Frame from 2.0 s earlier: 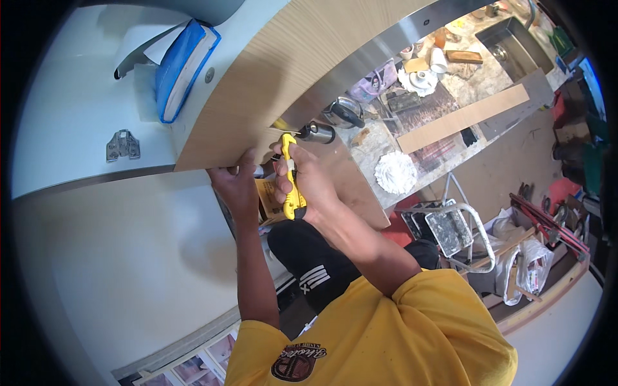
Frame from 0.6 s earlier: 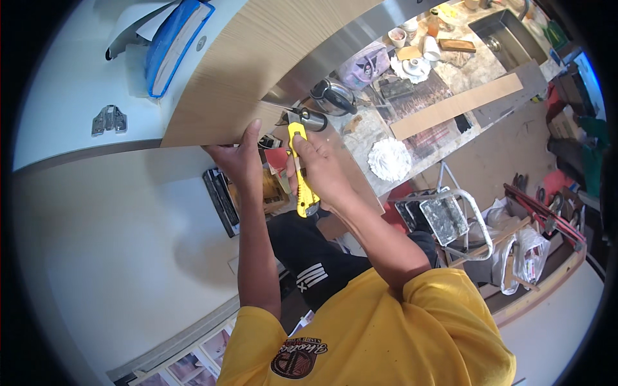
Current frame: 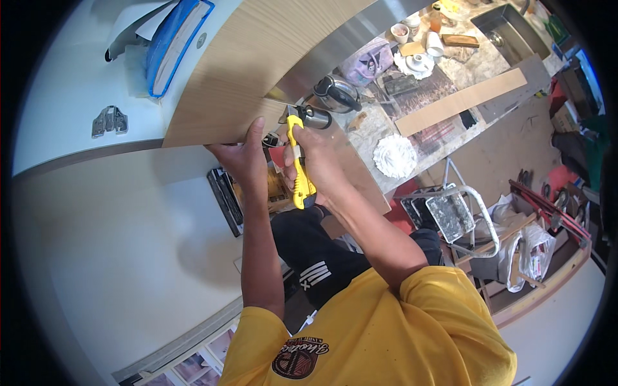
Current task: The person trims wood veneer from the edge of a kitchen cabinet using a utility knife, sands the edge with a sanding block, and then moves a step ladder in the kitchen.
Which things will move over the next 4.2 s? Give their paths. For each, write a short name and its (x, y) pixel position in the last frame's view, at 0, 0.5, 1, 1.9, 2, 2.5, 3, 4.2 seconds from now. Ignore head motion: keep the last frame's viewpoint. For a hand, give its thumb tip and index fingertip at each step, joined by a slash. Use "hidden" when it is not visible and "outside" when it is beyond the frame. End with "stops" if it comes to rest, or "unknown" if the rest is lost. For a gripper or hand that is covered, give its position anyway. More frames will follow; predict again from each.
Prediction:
yellow utility knife: (299, 162) (296, 160) (293, 166) (456, 223) (455, 221) (449, 233) (428, 217) (298, 160)
left hand: (260, 118)/(210, 119) (262, 119)/(213, 118) (260, 119)/(210, 119) (400, 252)/(401, 233) (405, 248)/(404, 229) (406, 259)/(406, 241) (389, 229)/(383, 213) (323, 180)/(300, 160)
right hand: (296, 128)/(283, 140) (296, 123)/(282, 134) (294, 133)/(281, 143) (453, 227)/(457, 223) (453, 226)/(457, 222) (447, 235)/(450, 232) (422, 204)/(424, 205) (292, 125)/(281, 133)

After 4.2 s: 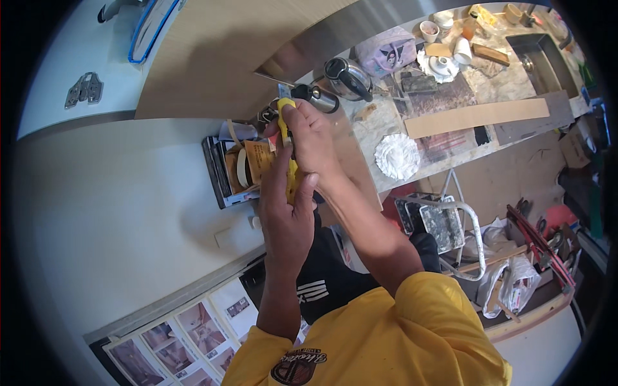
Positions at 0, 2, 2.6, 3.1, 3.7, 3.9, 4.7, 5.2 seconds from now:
yellow utility knife: (288, 147) (308, 151) (296, 148) (299, 145) (289, 142) (289, 140) (297, 151) (294, 146)
left hand: (311, 175)/(289, 147) (318, 182)/(290, 141) (112, 138)/(90, 144) unknown
right hand: (288, 106)/(275, 114) (301, 106)/(288, 113) (297, 99)/(282, 107) (292, 100)/(278, 109) (286, 99)/(275, 107) (287, 97)/(279, 106) (294, 105)/(281, 107) (297, 103)/(281, 105)

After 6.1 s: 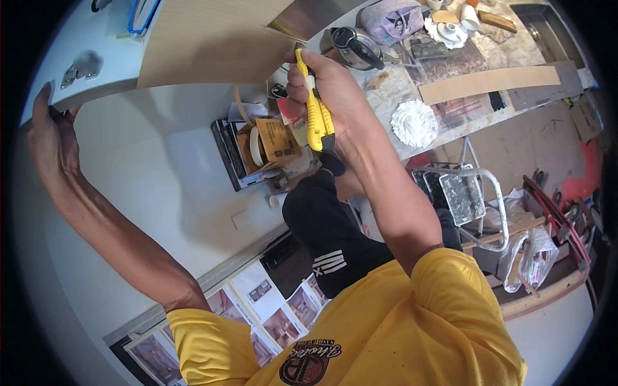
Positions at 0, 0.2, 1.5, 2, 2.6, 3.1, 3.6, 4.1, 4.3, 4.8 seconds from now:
yellow utility knife: (315, 102) (317, 99) (309, 90) (302, 95) (284, 99) (295, 98) (303, 99) (277, 101) (255, 100) (238, 100)
left hand: (48, 82)/(58, 86) (49, 84)/(60, 87) (51, 84)/(66, 87) (49, 90)/(63, 92) (48, 96)/(66, 97) (51, 92)/(66, 93) (48, 95)/(64, 95) (49, 93)/(65, 96) (49, 95)/(66, 96) (49, 102)/(66, 102)
right hand: (305, 55)/(288, 58) (306, 53)/(290, 58) (300, 44)/(284, 50) (297, 45)/(281, 50) (285, 44)/(270, 50) (288, 42)/(272, 47) (292, 40)/(271, 49) (285, 42)/(268, 46) (280, 44)/(266, 50) (274, 43)/(259, 51)

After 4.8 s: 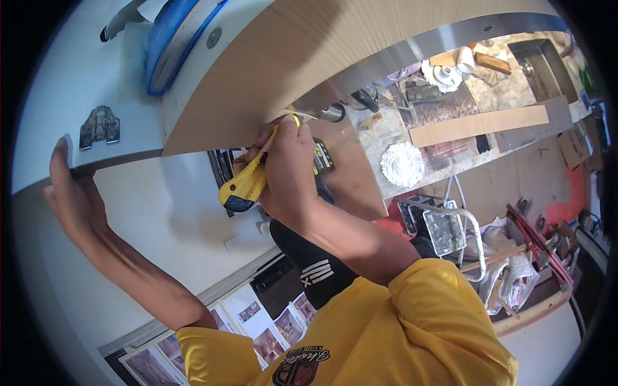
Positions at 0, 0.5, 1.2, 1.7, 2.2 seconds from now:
yellow utility knife: (253, 170) (310, 165) (319, 185) (318, 174) (294, 174)
left hand: (61, 141)/(78, 138) (63, 127)/(82, 121) stops
right hand: (286, 116)/(272, 123) (311, 120)/(296, 124) (321, 136)/(301, 140) (315, 128)/(297, 133) (296, 123)/(278, 125)

